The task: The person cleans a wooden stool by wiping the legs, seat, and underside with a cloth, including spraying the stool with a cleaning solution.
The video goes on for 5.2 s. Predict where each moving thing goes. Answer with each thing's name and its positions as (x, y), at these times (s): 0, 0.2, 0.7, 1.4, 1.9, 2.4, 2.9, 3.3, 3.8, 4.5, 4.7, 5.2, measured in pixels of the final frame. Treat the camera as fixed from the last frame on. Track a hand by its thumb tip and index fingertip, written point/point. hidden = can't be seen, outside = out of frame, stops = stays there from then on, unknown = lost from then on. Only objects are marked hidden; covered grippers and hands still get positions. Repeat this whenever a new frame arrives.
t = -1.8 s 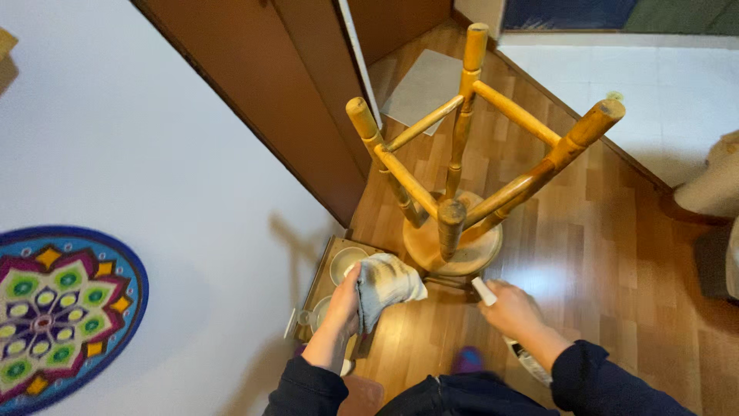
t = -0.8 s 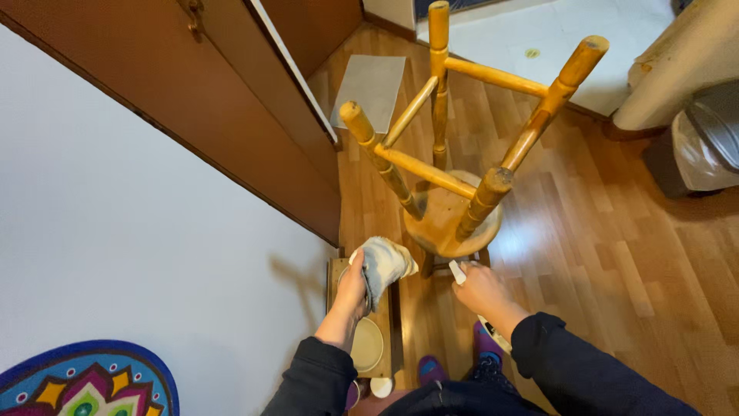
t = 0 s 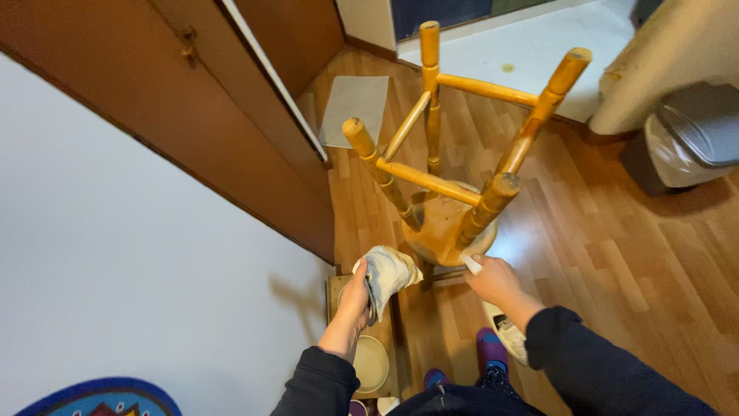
white cleaning cloth: (390, 275) (396, 275) (411, 269) (427, 297) (487, 281) (683, 142) outside outside outside outside outside (580, 110)
white spray bottle: (503, 321) (537, 323) (548, 305) (556, 327) (572, 314) outside outside outside outside outside outside hidden
left hand: (361, 261)/(375, 264) (368, 258)/(385, 261) (384, 253)/(401, 253) (398, 276)/(421, 281) (469, 258)/(485, 267) (630, 115)/(659, 123) outside outside outside outside outside (551, 101)/(533, 101)
right hand: (468, 275)/(473, 265) (501, 270)/(500, 260) (512, 246)/(515, 233) (525, 265)/(530, 256) (566, 269)/(562, 266) outside outside outside outside outside outside (586, 99)/(557, 120)

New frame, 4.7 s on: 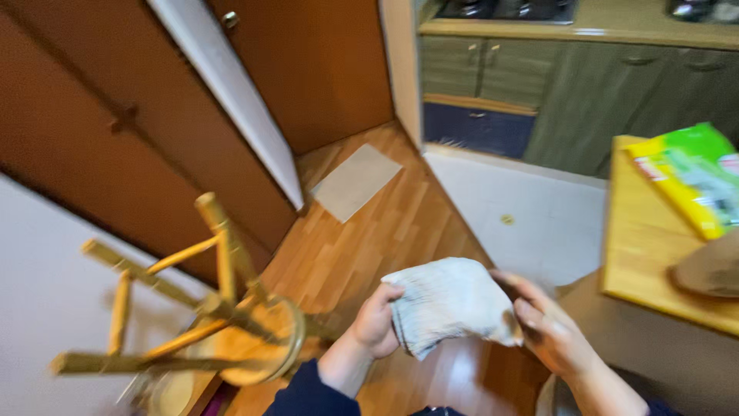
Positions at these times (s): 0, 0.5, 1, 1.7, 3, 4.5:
white cleaning cloth: (450, 303) (310, 365) (345, 360) (338, 404) (256, 338) (257, 314)
left hand: (402, 286)/(432, 278) (268, 346)/(278, 330) (202, 351)/(185, 328) (179, 409)/(183, 398) (141, 368)/(152, 348) (146, 370)/(158, 352)
right hand: (518, 309)/(507, 274) (327, 357)/(317, 352) (354, 349)/(349, 349) (342, 398)/(338, 397) (232, 361)/(235, 334) (239, 331)/(241, 316)

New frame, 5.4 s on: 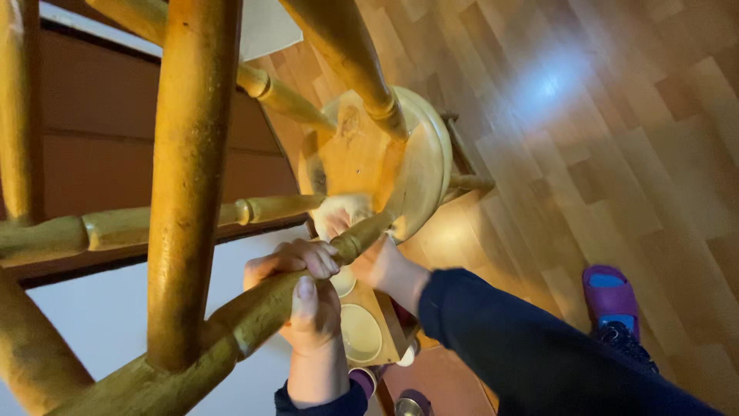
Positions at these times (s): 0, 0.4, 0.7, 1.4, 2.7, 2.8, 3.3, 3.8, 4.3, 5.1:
wooden stool with round seat: (306, 173) (313, 173) (309, 181) (311, 169) (339, 177) (349, 180) (339, 184) (334, 175) (326, 178) (314, 180)
white cleaning cloth: (341, 215) (378, 241) (443, 208) (371, 115) (462, 199) (463, 199) (477, 167) (446, 219) (374, 157) (422, 105)
left hand: (311, 284)/(293, 263) (330, 243)/(309, 242) (346, 218)/(324, 223) (367, 245)/(349, 250) (336, 272)/(311, 247) (319, 261)/(278, 235) (313, 255)/(294, 238) (339, 254)/(326, 251) (335, 267)/(318, 260) (310, 269)/(296, 264)
right hand: (346, 264)/(331, 242) (400, 269)/(371, 257) (463, 225)/(426, 219) (364, 119)/(361, 123) (462, 242)/(447, 220) (466, 240)/(449, 218) (477, 203)/(460, 185) (446, 242)/(433, 214) (386, 202)/(360, 173) (429, 154)/(397, 132)

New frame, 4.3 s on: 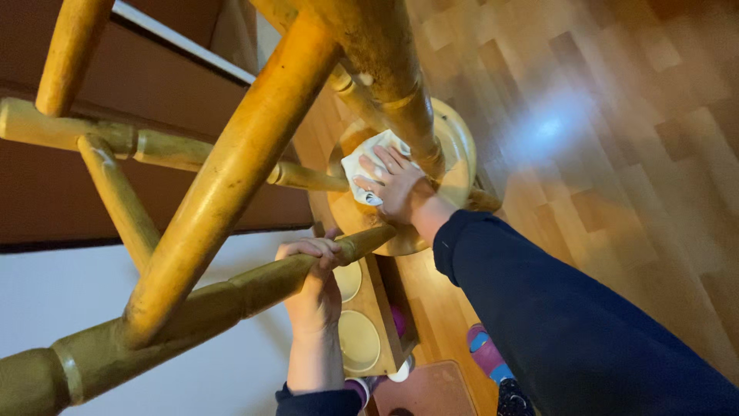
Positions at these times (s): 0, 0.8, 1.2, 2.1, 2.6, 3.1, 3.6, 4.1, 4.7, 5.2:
wooden stool with round seat: (329, 179) (318, 180) (311, 182) (304, 184) (301, 204) (309, 194) (306, 200) (315, 210) (312, 205) (314, 200)
white cleaning cloth: (374, 165) (423, 121) (448, 193) (373, 158) (440, 211) (437, 235) (387, 230) (405, 270) (402, 268) (373, 270)
left hand: (330, 259)/(314, 252) (307, 261)/(294, 255) (307, 255)/(295, 254) (350, 247)/(336, 245) (363, 264)/(344, 261) (360, 227)/(345, 229) (373, 241)/(362, 242) (368, 252)/(361, 251) (282, 293)/(247, 281) (246, 239)/(243, 227)
right hand: (381, 208)/(359, 179) (426, 167)/(397, 144) (438, 236)/(429, 210) (380, 190)/(348, 184) (433, 246)/(411, 225) (426, 269)/(407, 246) (370, 261)/(358, 243) (404, 287)/(384, 290) (394, 282)/(374, 260) (374, 275)/(352, 267)

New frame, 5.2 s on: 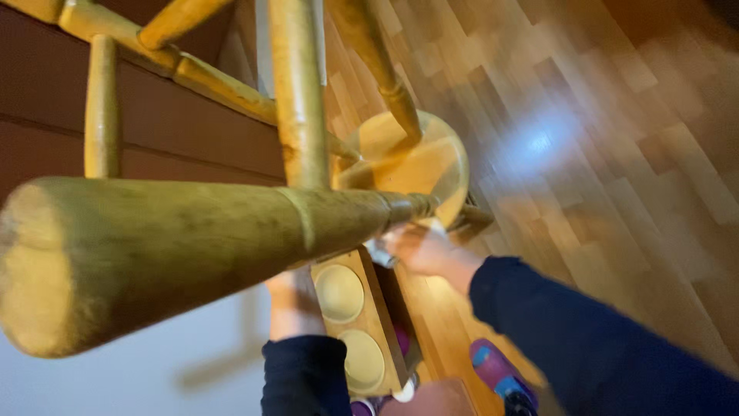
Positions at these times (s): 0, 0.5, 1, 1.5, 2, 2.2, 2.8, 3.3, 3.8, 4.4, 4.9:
wooden stool with round seat: (335, 173) (333, 177) (331, 166) (346, 162) (330, 167) (328, 173) (340, 188) (356, 194) (360, 185) (334, 172) (341, 167)
white cleaning cloth: (395, 245) (374, 200) (397, 189) (374, 258) (377, 244) (407, 228) (498, 219) (459, 189) (464, 164) (508, 177) (439, 137)
left hand: (272, 209)/(267, 200) (296, 241)/(296, 248) (303, 232)/(300, 239) (316, 231)/(309, 237) (303, 238)/(299, 243) (305, 244)/(301, 245) (338, 235)/(333, 242) (447, 204)/(436, 207) (437, 210)/(422, 211) (348, 283)/(326, 277) (303, 297)/(299, 281)
right hand: (396, 250)/(373, 244) (390, 208)/(366, 210) (407, 206)/(385, 196) (378, 285)/(362, 274) (403, 262)/(389, 245) (435, 237)/(412, 224) (511, 208)/(506, 197) (460, 223)/(446, 207) (457, 200)/(438, 177) (503, 188)/(506, 177) (449, 159)/(430, 149)

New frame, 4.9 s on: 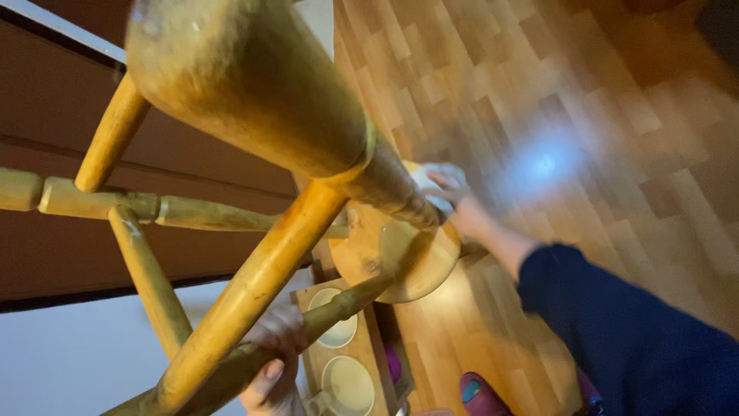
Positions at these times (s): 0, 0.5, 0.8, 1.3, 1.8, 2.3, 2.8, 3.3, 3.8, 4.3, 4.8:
wooden stool with round seat: (329, 220) (340, 217) (326, 224) (324, 238) (334, 253) (406, 339) (409, 300) outside (256, 377) (305, 339) (303, 347)
white cleaning cloth: (434, 183) (410, 164) (441, 199) (536, 298) (666, 392) (610, 366) outside (650, 284) (435, 277) (464, 274) (461, 290)
left hand: (271, 361)/(270, 340) (270, 372)/(270, 348) (266, 380)/(269, 353) (348, 313)/(332, 307) (326, 291)/(313, 289) (254, 335)/(263, 352) (245, 238)/(246, 232) (69, 392)/(169, 344) (190, 392)/(190, 349) (258, 342)/(250, 307) (268, 338)/(264, 302)
right hand: (442, 206)/(424, 194) (407, 173)/(397, 171) (454, 230)/(433, 206) (536, 297)/(528, 279) (704, 385)/(680, 361) (696, 349)/(636, 325) outside (523, 183)/(451, 108) (359, 242)/(346, 211) (411, 231)/(397, 208) (405, 249)/(399, 226)

